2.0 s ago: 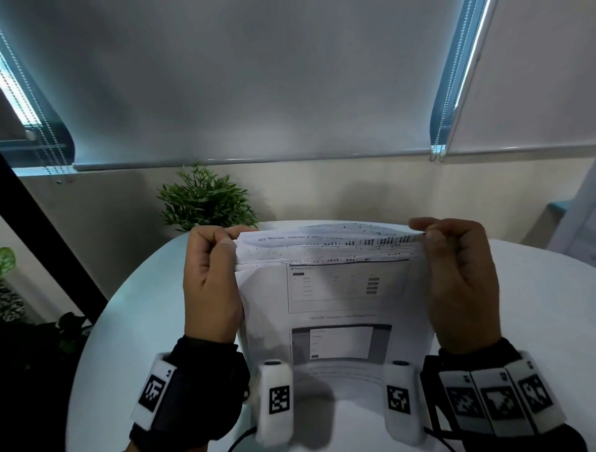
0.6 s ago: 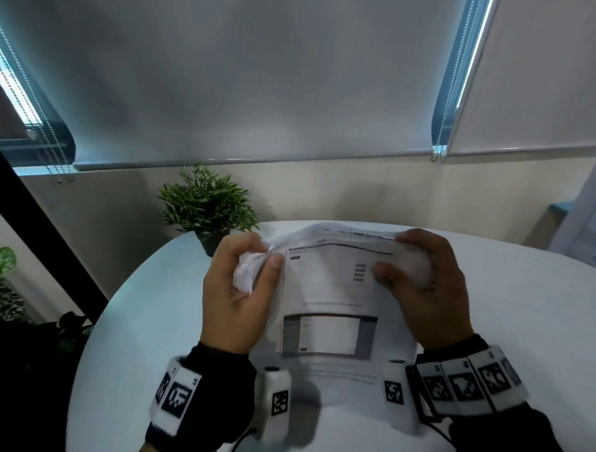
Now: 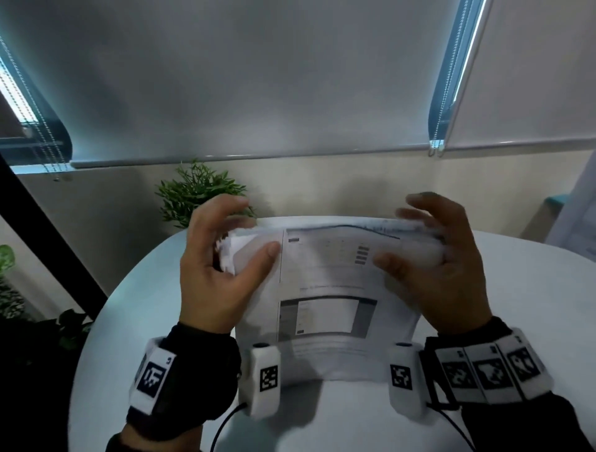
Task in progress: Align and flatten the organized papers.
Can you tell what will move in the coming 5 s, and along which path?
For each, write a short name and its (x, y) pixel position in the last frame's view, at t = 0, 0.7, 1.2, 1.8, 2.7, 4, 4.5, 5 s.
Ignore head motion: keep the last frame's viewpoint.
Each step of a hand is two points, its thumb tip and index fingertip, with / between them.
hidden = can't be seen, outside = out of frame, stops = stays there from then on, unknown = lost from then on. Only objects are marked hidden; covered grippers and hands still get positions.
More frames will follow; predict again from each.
left hand: (273, 245)/(255, 215) (260, 238)/(251, 228) (279, 264)/(215, 213) (280, 283)/(244, 232) (293, 288)/(278, 252) (294, 261)/(270, 235) (288, 247)/(265, 234) (290, 253)/(255, 219)
right hand: (376, 258)/(408, 209) (372, 253)/(409, 216) (369, 262)/(431, 204) (381, 280)/(386, 222) (373, 297)/(379, 241) (376, 263)/(407, 225) (371, 252)/(398, 228) (381, 252)/(418, 209)

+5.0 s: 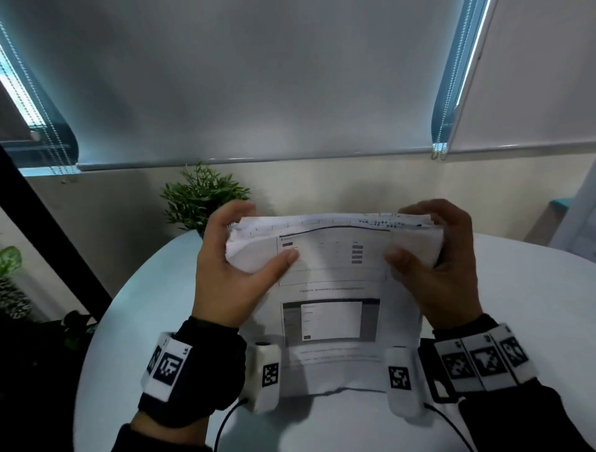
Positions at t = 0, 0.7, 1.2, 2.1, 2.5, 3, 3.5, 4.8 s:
stack of printed white papers: (332, 304) (326, 311) (328, 314) (332, 309) (333, 310) (339, 277) (335, 295) (345, 236)
left hand: (295, 255)/(260, 221) (287, 262)/(247, 228) (292, 271)/(255, 243) (252, 248)/(262, 241) (296, 282)/(263, 241) (298, 263)/(258, 227) (296, 273)/(278, 255) (294, 251)/(270, 232)
right hand: (386, 254)/(423, 212) (378, 254)/(411, 217) (377, 259)/(403, 229) (394, 241)/(403, 224) (399, 240)/(414, 215) (381, 263)/(407, 224) (374, 272)/(385, 245) (387, 297)/(392, 258)

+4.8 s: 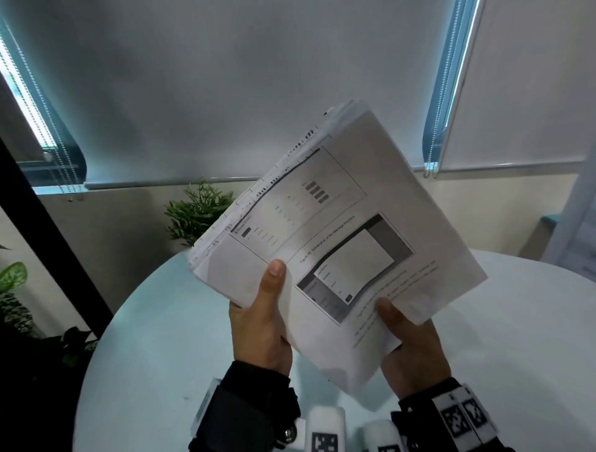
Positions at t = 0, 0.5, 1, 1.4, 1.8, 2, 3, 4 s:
stack of printed white papers: (339, 250) (344, 314) (351, 269) (353, 299) (337, 295) (335, 301) (329, 314) (328, 319)
left hand: (291, 263)/(269, 246) (303, 299)/(282, 268) (276, 309)/(194, 225) (332, 302)/(321, 283) (291, 287)/(280, 260) (292, 296)/(269, 256) (289, 288)/(271, 251) (290, 288)/(279, 269)
right hand: (379, 307)/(384, 271) (398, 331)/(401, 292) (408, 277)/(398, 233) (380, 301)/(369, 264) (395, 285)/(410, 236) (396, 280)/(404, 243) (372, 287)/(390, 244) (383, 321)/(386, 271)

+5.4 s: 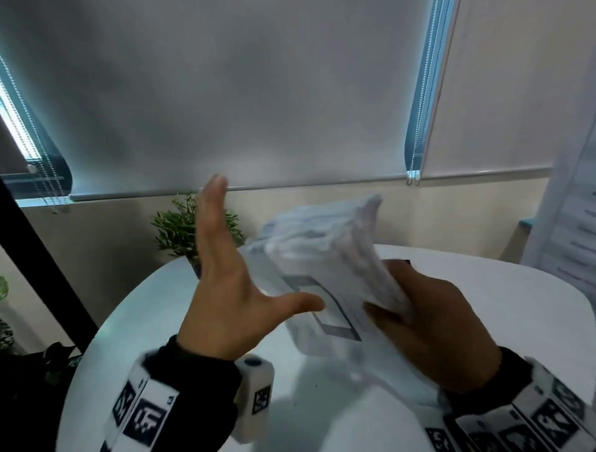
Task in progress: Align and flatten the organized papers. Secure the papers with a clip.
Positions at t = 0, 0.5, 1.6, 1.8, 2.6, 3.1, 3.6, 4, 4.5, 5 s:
stack of printed white papers: (328, 289) (338, 341) (340, 341) (338, 368) (326, 375) (330, 381) (321, 387) (321, 388) stops
black binder clip: hidden (399, 264) (399, 264) (399, 264) (399, 264) (398, 282) (311, 294) (302, 288) stops
left hand: (327, 304)/(232, 177) (322, 320)/(326, 287) (286, 304)/(281, 277) (294, 327)/(288, 313) (296, 333)/(288, 334) (298, 332)/(289, 331) (298, 325)/(291, 325) (299, 324)/(293, 321) (297, 323)/(292, 324) (295, 326)/(291, 318)
right hand: (368, 307)/(363, 281) (372, 322)/(348, 308) (396, 265)/(384, 247) (375, 300)/(368, 285) (419, 291)/(415, 280) (401, 296)/(405, 294) (312, 335)/(320, 341) (297, 323)/(305, 329) stops

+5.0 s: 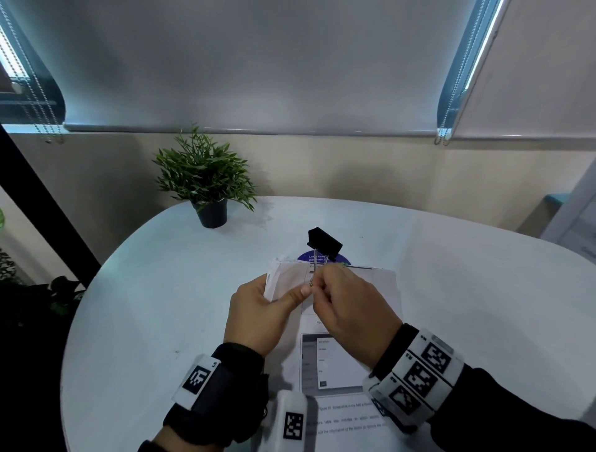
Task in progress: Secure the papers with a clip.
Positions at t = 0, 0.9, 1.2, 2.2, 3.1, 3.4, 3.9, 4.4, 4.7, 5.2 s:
stack of printed white papers: (332, 351) (331, 357) (331, 354) (338, 353) (361, 348) (365, 351) (371, 356) (369, 354) (373, 362) (361, 301)
black binder clip: (324, 243) (329, 252) (309, 317) (288, 381) (401, 268) (396, 276) (390, 288) (380, 283) (394, 294) (352, 225)
left hand: (307, 282)/(303, 274) (302, 286)/(297, 289) (301, 287)/(294, 295) (309, 292)/(304, 288) (346, 297)/(341, 282) (352, 300)/(347, 290) (358, 304)/(350, 299) (348, 303)/(351, 286) (364, 307)/(357, 299) (321, 261)/(311, 231)
right hand: (311, 283)/(314, 289) (316, 297)/(321, 303) (316, 342)/(324, 357) (302, 385)/(321, 388) (423, 282)/(419, 260) (430, 276)/(417, 263) (407, 294)/(385, 250) (412, 291)/(382, 227) (371, 337)/(350, 274) (433, 338)/(421, 255)

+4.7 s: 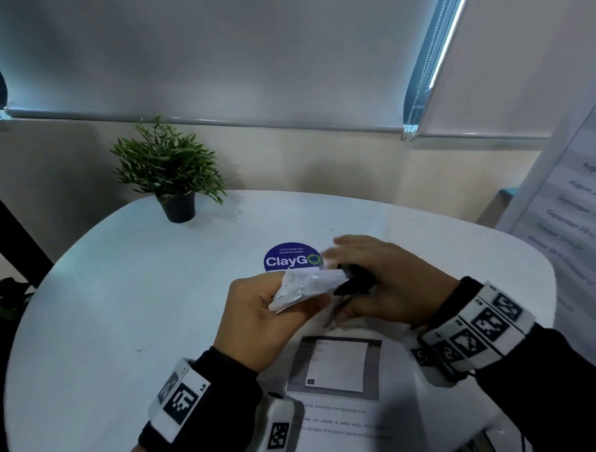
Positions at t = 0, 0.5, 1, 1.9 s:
stack of printed white papers: (335, 347) (324, 288) (285, 225) (147, 298)
black binder clip: (355, 280) (313, 214) (245, 121) (146, 249)
left hand: (327, 294)/(321, 287) (281, 248)/(270, 218) (220, 236)/(208, 209) (93, 327)/(51, 304)
right hand: (335, 323)/(315, 264) (390, 320)/(384, 243) (361, 284)/(357, 249) (190, 334)/(215, 320)

